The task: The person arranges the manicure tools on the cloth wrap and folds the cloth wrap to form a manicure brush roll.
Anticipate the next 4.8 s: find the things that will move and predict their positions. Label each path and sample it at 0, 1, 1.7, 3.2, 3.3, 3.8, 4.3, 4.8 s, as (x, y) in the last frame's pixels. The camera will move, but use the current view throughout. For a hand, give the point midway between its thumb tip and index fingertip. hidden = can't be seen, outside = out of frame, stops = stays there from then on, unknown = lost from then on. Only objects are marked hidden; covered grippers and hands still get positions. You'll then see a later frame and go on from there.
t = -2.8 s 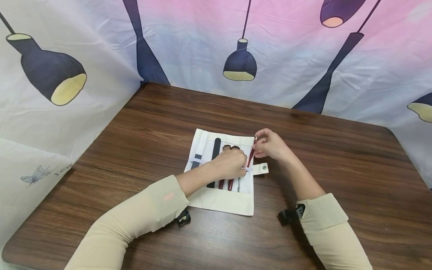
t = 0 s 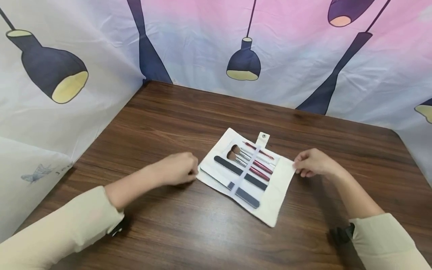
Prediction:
cream cloth wrap: (246, 175) (255, 177) (255, 169) (255, 167) (255, 167) (256, 168) (257, 174) (257, 172)
left hand: (187, 178) (202, 199) (212, 161) (218, 175) (218, 176) (217, 172) (219, 168) (222, 157)
right hand: (288, 168) (287, 218) (288, 177) (278, 184) (278, 189) (283, 183) (287, 174) (284, 169)

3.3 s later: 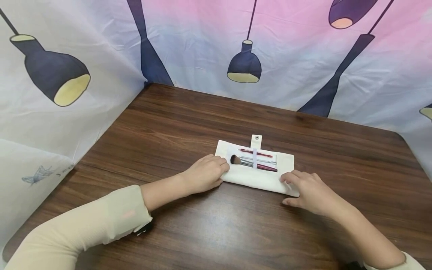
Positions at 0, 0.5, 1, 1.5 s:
left hand: (217, 178) (217, 175) (218, 170) (222, 160)
right hand: (278, 193) (283, 187) (288, 177) (285, 172)

